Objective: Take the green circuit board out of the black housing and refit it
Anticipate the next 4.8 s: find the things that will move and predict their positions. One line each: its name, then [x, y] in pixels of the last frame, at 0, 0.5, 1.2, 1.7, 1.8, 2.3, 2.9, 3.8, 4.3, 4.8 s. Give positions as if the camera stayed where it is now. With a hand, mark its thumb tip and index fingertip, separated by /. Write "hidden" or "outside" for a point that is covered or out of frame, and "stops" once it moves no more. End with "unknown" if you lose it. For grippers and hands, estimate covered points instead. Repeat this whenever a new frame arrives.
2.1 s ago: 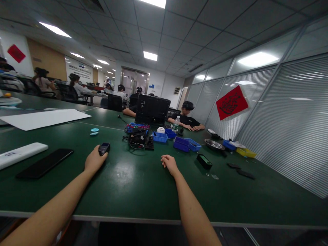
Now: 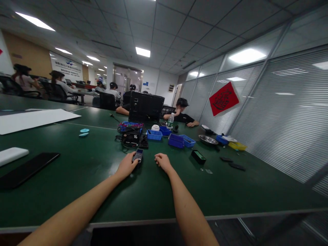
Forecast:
black plastic housing: [138, 156] [150, 155] [171, 152] [177, 145] [169, 143] [152, 155] [151, 158] [151, 158] [151, 158] [151, 162]
green circuit board: hidden hidden hidden [171, 154] [171, 154] [171, 154] [170, 152] [164, 155] [159, 155] [157, 155]
left hand: [137, 159]/[137, 153] [143, 161]/[148, 155] [143, 162]/[146, 156] [143, 162]/[147, 156] [143, 162]/[147, 156] [148, 162]/[149, 153] [147, 163]/[149, 157] [148, 164]/[150, 157] [147, 164]/[150, 158] [146, 165]/[149, 154]
right hand: [156, 158]/[154, 157] [148, 158]/[154, 151] [169, 156]/[175, 154] [173, 149]/[180, 145] [168, 147]/[171, 144] [154, 157]/[150, 156] [172, 150]/[171, 150] [167, 154]/[169, 156] [159, 158]/[164, 154] [159, 160]/[159, 154]

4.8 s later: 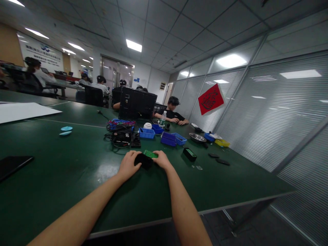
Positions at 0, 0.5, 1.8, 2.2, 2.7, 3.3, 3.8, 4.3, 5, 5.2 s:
green circuit board: [150, 154] [151, 145] [145, 154] [145, 154] [145, 154] [145, 156] [144, 158] [146, 157] [148, 154] [145, 154]
right hand: [152, 159]/[153, 153] [153, 149]/[153, 146] [147, 158]/[148, 154] [147, 159]/[147, 155] [146, 159]/[147, 155] [146, 160]/[147, 155] [146, 157]/[148, 153] [144, 163]/[149, 157] [149, 160]/[152, 154] [146, 161]/[149, 152]

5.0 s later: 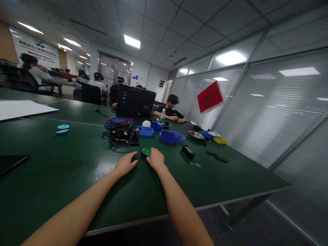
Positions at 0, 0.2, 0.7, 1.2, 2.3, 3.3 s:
black plastic housing: [145, 154] [143, 154] [139, 154] [136, 152] [132, 153] [110, 153]
left hand: [137, 161]/[138, 152] [137, 161]/[138, 153] [136, 161]/[137, 153] [130, 155]/[131, 149] [135, 157]/[132, 146] [114, 160]/[115, 155]
right hand: [148, 158]/[150, 151] [144, 159]/[147, 149] [142, 159]/[144, 148] [139, 159]/[138, 151] [142, 157]/[139, 153] [147, 154]/[146, 152]

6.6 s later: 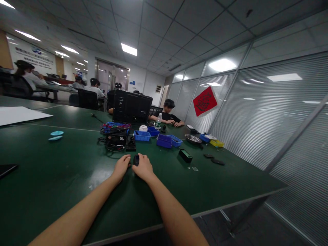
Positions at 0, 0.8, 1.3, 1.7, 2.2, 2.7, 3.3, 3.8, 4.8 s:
black plastic housing: [136, 161] [145, 163] [146, 159] [152, 161] [152, 157] [151, 157] [147, 157] [147, 158] [153, 157]
green circuit board: hidden [143, 163] [145, 159] [152, 159] [153, 155] [152, 155] [149, 156] [148, 157] hidden
left hand: [130, 157]/[131, 156] [132, 158]/[132, 157] [132, 158]/[132, 157] [132, 159]/[132, 157] [132, 159]/[132, 157] [132, 159]/[132, 157] [134, 161]/[135, 159] stops
right hand: [133, 166]/[138, 154] [144, 158]/[149, 153] [146, 159]/[149, 152] [154, 156]/[154, 153] [150, 160]/[154, 153] [151, 159]/[153, 154] [149, 160]/[149, 154] [147, 164]/[148, 155] [155, 156]/[155, 154]

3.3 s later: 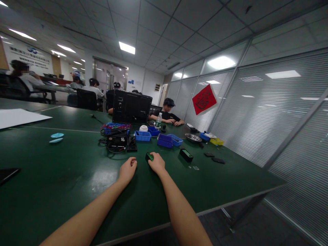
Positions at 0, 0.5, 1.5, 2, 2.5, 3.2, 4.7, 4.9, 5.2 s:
black plastic housing: [149, 158] [148, 159] [154, 157] [154, 157] [155, 158] [155, 156] [148, 156] [147, 160] [145, 163]
green circuit board: [150, 156] [149, 157] hidden hidden hidden hidden [161, 155] stops
right hand: [150, 160]/[151, 155] [148, 164]/[149, 156] [156, 156]/[156, 154] [155, 159]/[158, 154] [159, 155]/[158, 156] [155, 160]/[160, 153] [155, 156]/[147, 160] [152, 157]/[147, 164] [154, 157]/[152, 159]

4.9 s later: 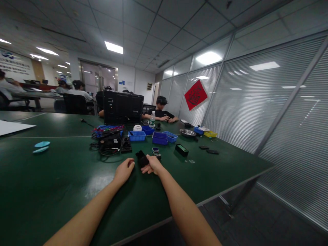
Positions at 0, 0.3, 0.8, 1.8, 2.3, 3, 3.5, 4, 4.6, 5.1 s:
black plastic housing: [142, 159] [141, 162] [144, 162] [144, 163] [142, 164] [143, 164] [144, 165] [144, 166] [144, 165] [143, 161]
green circuit board: [156, 153] [156, 153] [155, 152] [158, 152] [147, 156] [155, 152] [151, 146] [146, 157] [143, 163] [144, 158]
left hand: [134, 163]/[134, 161] [137, 164]/[138, 158] [142, 175]/[146, 166] [141, 175]/[146, 166] [140, 166]/[138, 153] [139, 168]/[134, 154] [140, 170]/[139, 161] [140, 170]/[139, 161] [139, 170]/[138, 160] [135, 165]/[134, 156]
right hand: [147, 155]/[143, 163] [150, 155]/[148, 158] [155, 157]/[158, 151] [157, 155]/[162, 152] [151, 161]/[148, 154] [155, 156]/[160, 152] [153, 152]/[153, 148] [150, 161]/[148, 153] [148, 163]/[146, 155] [145, 165]/[147, 158]

